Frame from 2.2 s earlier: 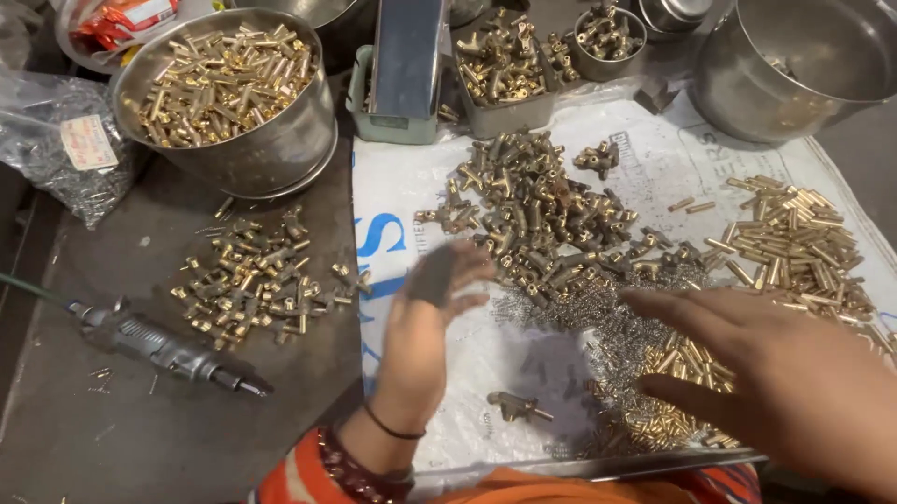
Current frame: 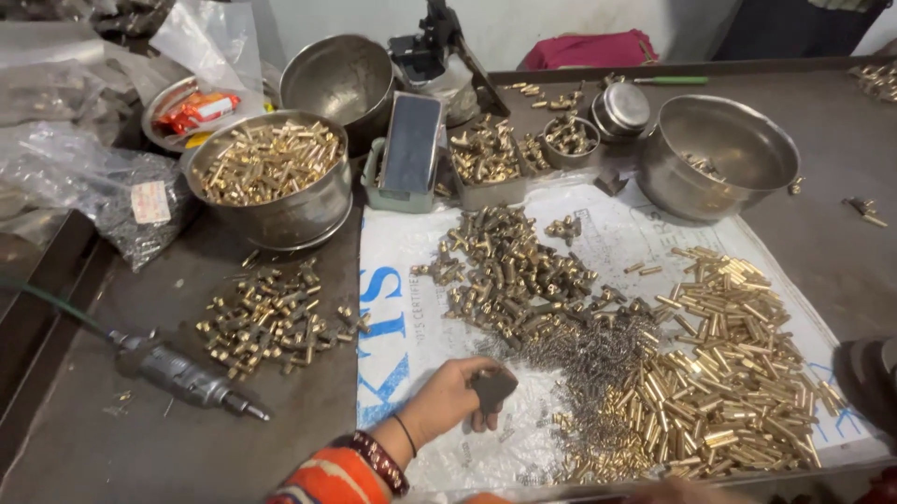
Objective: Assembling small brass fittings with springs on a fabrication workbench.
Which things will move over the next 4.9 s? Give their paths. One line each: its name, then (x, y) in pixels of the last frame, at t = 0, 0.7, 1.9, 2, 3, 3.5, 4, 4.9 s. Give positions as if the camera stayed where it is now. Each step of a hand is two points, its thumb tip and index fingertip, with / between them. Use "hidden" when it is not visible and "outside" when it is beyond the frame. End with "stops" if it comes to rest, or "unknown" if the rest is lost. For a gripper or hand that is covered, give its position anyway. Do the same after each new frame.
brass T-shaped fitting: (484, 377) (457, 371) hidden hidden hidden hidden hidden hidden
brass T-shaped fitting: hidden hidden hidden hidden (489, 356) (509, 388) (500, 379) (505, 371)
left hand: (496, 387)/(512, 383) (467, 347)/(481, 350) (505, 380)/(519, 360) (506, 385)/(525, 372) (491, 377)/(501, 353) (507, 409)/(523, 384) (499, 403)/(519, 378) (500, 397)/(517, 366)
right hand: (678, 496)/(674, 483) (485, 459)/(472, 438) (540, 341)/(532, 310) (538, 354)/(535, 322) (508, 446)/(507, 423) (531, 397)/(525, 380) (758, 366)/(757, 349) (584, 373)/(573, 361)

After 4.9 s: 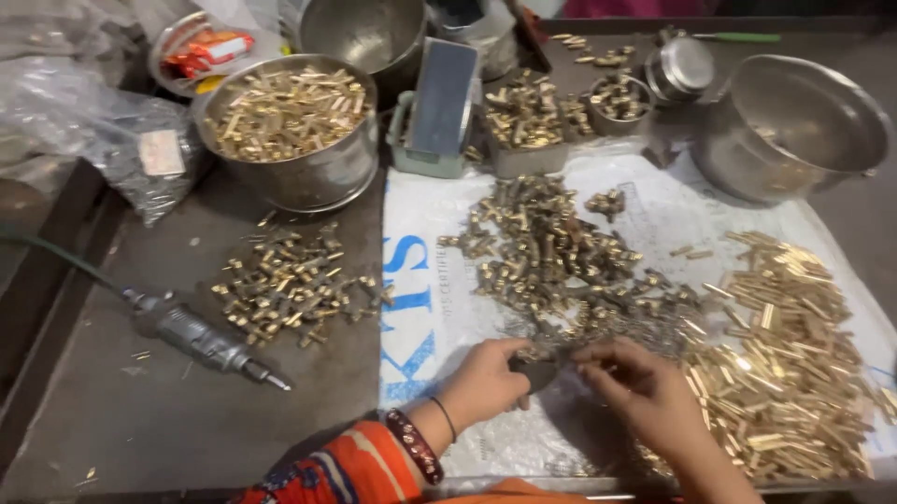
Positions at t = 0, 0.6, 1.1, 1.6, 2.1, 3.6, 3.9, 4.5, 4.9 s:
brass T-shaped fitting: (530, 356) (552, 391) (558, 388) (526, 394) (519, 379) hidden hidden hidden hidden
left hand: (524, 382)/(541, 350) (537, 416)/(555, 397) (553, 412)/(569, 404) (537, 368)/(549, 393) (522, 351)/(537, 385) (520, 364)/(542, 355) (480, 320)/(492, 312) (519, 390)/(530, 352) (524, 382)/(525, 350)
right hand: (616, 364)/(605, 350) (577, 382)/(572, 379) (579, 378)/(581, 384) (605, 414)/(598, 391) (584, 397)/(587, 379) (597, 349)/(599, 324) (493, 466)/(482, 446) (558, 376)/(557, 361) (562, 370)/(556, 365)

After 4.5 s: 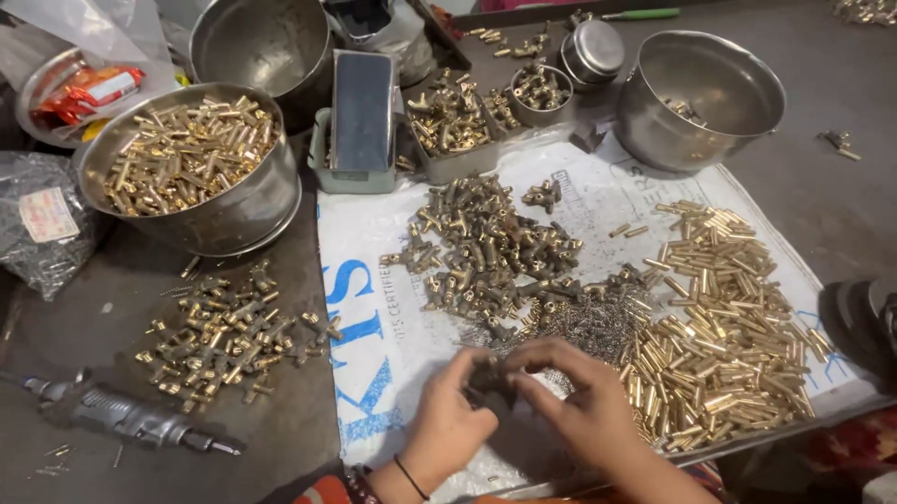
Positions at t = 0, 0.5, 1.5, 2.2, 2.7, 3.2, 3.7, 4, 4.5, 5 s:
brass T-shaped fitting: (491, 372) (485, 371) (477, 380) (499, 393) hidden hidden hidden hidden hidden hidden
left hand: (486, 401)/(491, 360) (490, 394)/(486, 360) (481, 401)/(508, 374) (497, 418)/(512, 397) (507, 398)/(514, 417) (470, 350)/(492, 388) (459, 344)/(483, 387) (461, 370)/(480, 378) (477, 360)/(494, 381) (493, 372)/(504, 397)
right hand: (522, 383)/(518, 368) (525, 374)/(518, 370) (674, 316)/(669, 296) (532, 385)/(520, 378) (526, 405)/(513, 390) (521, 315)/(523, 305) (527, 331)/(530, 313) (505, 386)/(497, 368) (507, 393)/(508, 375) (570, 319)/(572, 302)

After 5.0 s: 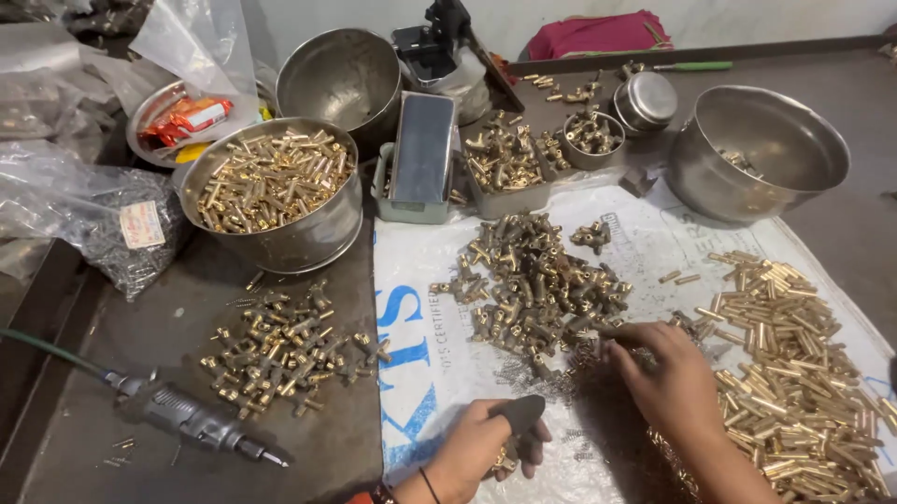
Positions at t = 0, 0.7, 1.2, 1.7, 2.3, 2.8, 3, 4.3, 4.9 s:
brass T-shaped fitting: hidden (518, 418) (531, 431) (520, 419) (508, 399) (544, 435) (538, 435) (525, 409) (487, 390)
left hand: (530, 404)/(540, 431) (524, 438)/(540, 421) (534, 450)/(543, 433) (527, 450)/(546, 433) (520, 427)/(545, 415) (554, 457)/(567, 442) (547, 458)/(558, 445) (516, 382)/(535, 416) (472, 355)/(500, 381)
right hand: (608, 357)/(611, 340) (571, 429)/(567, 412) (583, 428)/(569, 398) (649, 367)/(648, 353) (734, 357)/(734, 346) (575, 413)/(564, 398) (569, 425)/(558, 408) (559, 431)/(552, 406) outside

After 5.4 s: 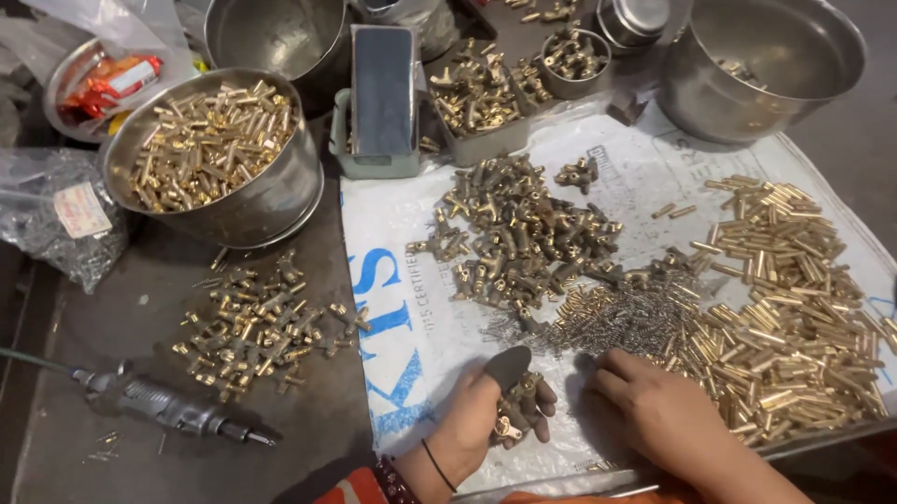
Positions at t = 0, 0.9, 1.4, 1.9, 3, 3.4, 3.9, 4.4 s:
brass T-shaped fitting: hidden hidden hidden (531, 360) (519, 374) (519, 374) (536, 374) (517, 389)
left hand: (525, 361)/(547, 398) (515, 365)/(527, 376) (558, 421)/(552, 426) (533, 405)/(534, 356) (537, 396)/(538, 380) (527, 386)/(540, 367) (538, 397)/(539, 371) (526, 409)/(537, 385)
right hand: (604, 405)/(588, 381) (546, 401)/(545, 378) (551, 344)/(531, 316) (564, 353)/(558, 332) (613, 333)/(614, 313) (606, 357)/(592, 332) (579, 371)/(566, 352) (553, 381)/(547, 363)

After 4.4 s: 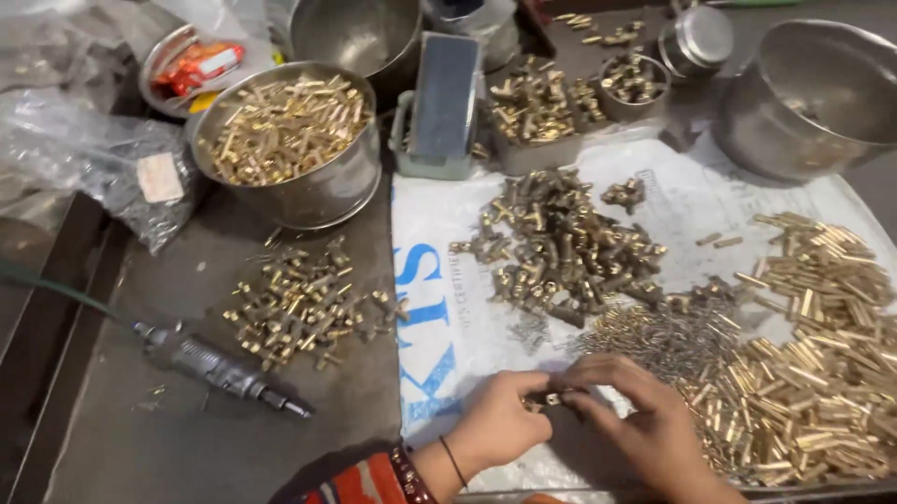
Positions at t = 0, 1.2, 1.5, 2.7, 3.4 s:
brass T-shaped fitting: (542, 399) (551, 387) (554, 393) (530, 383) hidden
left hand: (550, 421)/(564, 398) (558, 416)/(574, 404) (554, 418)/(567, 402) (536, 362)/(550, 386) (529, 352)/(546, 374)
right hand: (583, 396)/(579, 377) (686, 344)/(686, 331) (593, 386)/(581, 372) (629, 430)/(625, 408) (562, 403)/(561, 379)

